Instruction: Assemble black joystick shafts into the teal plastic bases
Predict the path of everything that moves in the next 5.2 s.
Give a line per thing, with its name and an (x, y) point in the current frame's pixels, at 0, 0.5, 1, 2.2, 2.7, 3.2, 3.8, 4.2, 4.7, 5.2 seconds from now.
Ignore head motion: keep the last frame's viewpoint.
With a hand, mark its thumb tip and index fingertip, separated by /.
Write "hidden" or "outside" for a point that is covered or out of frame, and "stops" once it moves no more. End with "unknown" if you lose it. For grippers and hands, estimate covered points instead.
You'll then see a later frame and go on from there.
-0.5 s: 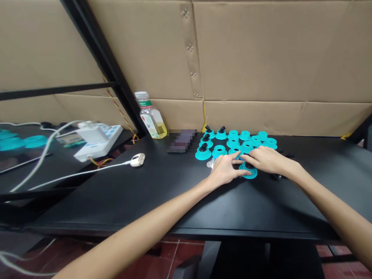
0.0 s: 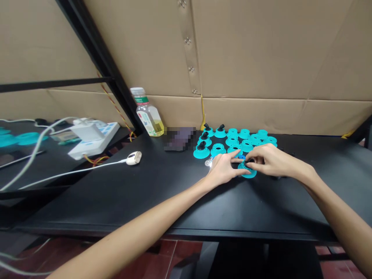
left hand: (251, 172)/(241, 149) (250, 172)/(242, 150) (251, 173)/(242, 150) (250, 172)/(241, 150) (250, 171)/(244, 151) (252, 170)/(247, 151) stops
right hand: (249, 164)/(249, 167) (252, 164)/(250, 166) (253, 163)/(254, 168) (249, 167)/(256, 169) (251, 162)/(254, 165) (252, 162)/(250, 166) (253, 162)/(242, 162) (250, 163)/(248, 165) (254, 163)/(254, 171) (251, 162)/(254, 167)

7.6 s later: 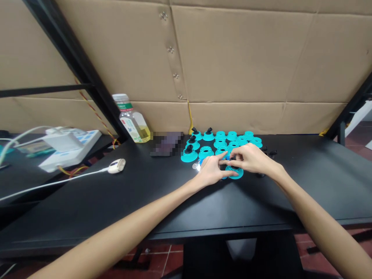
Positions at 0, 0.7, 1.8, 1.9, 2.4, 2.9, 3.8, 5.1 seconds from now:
right hand: (229, 161)/(234, 164) (233, 156)/(244, 166) (231, 157)/(238, 163) (234, 154)/(240, 162) (236, 156)/(245, 165) (235, 158)/(240, 161) (235, 151)/(244, 160) (233, 165)/(233, 166)

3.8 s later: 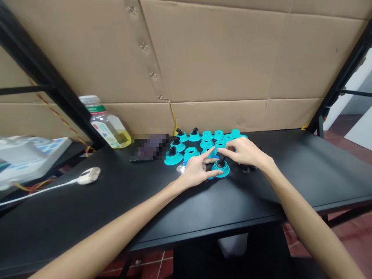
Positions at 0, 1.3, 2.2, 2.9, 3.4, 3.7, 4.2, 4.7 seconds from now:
teal plastic base: (220, 170) (220, 170) (222, 173) (227, 174) (226, 168) (202, 133) (196, 139) (196, 140)
black joystick shaft: (221, 160) (219, 161) (220, 163) (224, 159) (224, 158) (200, 123) (196, 132) (197, 133)
left hand: (223, 172)/(215, 147) (222, 171)/(215, 148) (224, 172)/(221, 148) (229, 172)/(222, 149) (229, 170)/(219, 143) (207, 134)/(197, 112) (200, 142)/(194, 131) (198, 135)/(195, 130)
right hand: (218, 151)/(229, 159) (217, 165)/(217, 166) (219, 161)/(220, 160) (220, 159)/(220, 157) (220, 152)/(222, 153) (228, 138)/(231, 144) (225, 141)/(236, 154) (226, 143)/(237, 155)

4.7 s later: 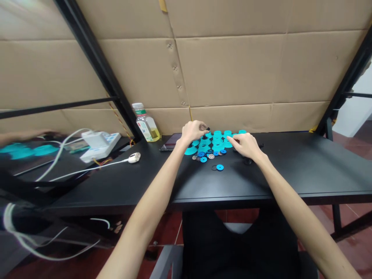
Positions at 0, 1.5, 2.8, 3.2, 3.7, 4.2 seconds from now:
teal plastic base: hidden (204, 139) (215, 147) (225, 159) stops
small silver metal disc: hidden hidden (230, 136) (227, 145) (226, 149) (225, 154)
small blue disc: (220, 167) (210, 160) stops
left hand: (208, 131)/(206, 128) (206, 138)/(206, 137) (217, 148)/(215, 131) (226, 161)/(228, 140) (227, 152)/(226, 148) (225, 157)/(224, 152)
right hand: (229, 136)/(238, 147) (210, 158)/(211, 155) (230, 135)/(229, 139) (230, 143)/(231, 147) (230, 148)/(229, 151) (227, 153)/(230, 155)

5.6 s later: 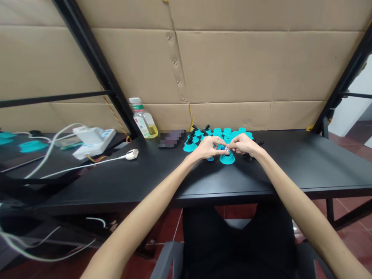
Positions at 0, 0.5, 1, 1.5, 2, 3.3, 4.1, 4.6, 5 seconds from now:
teal plastic base: (227, 158) (227, 158) (228, 157) (226, 145) stops
small silver metal disc: (227, 150) (227, 151) (228, 154) (225, 142) stops
left hand: (229, 153)/(229, 148) (228, 154)/(227, 152) (228, 161)/(227, 152) (227, 150)/(224, 139) stops
right hand: (227, 147)/(232, 151) (229, 138)/(233, 148) (228, 138)/(233, 148) (230, 136)/(230, 137) (229, 138)/(233, 139) (229, 137)/(234, 140) (228, 140)/(235, 141) (228, 139)/(234, 140) (228, 136)/(231, 138)

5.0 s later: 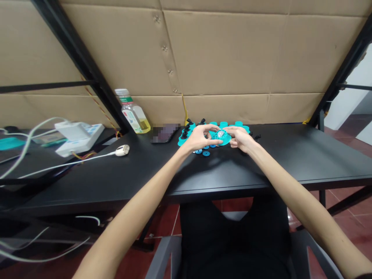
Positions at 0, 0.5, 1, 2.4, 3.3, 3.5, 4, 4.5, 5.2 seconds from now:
teal plastic base: (222, 138) (222, 138) (220, 140) (221, 136) (220, 146) (220, 147) (221, 149) stops
small silver metal disc: (221, 134) (221, 134) (219, 137) (220, 134) (220, 144) stops
left hand: (223, 143)/(220, 132) (223, 144)/(220, 133) (221, 145)/(219, 133) (222, 141)/(219, 130) (220, 149)/(218, 141) (221, 149)/(218, 141) (218, 147)/(216, 139) (198, 147)/(199, 143) (198, 149)/(200, 145)
right hand: (224, 129)/(227, 131) (224, 131)/(226, 133) (222, 134)/(222, 131) (225, 127)/(224, 128) (225, 132)/(225, 135) (225, 133)/(224, 136) (227, 133)/(227, 136) (220, 134)/(225, 141) (223, 126)/(228, 133)

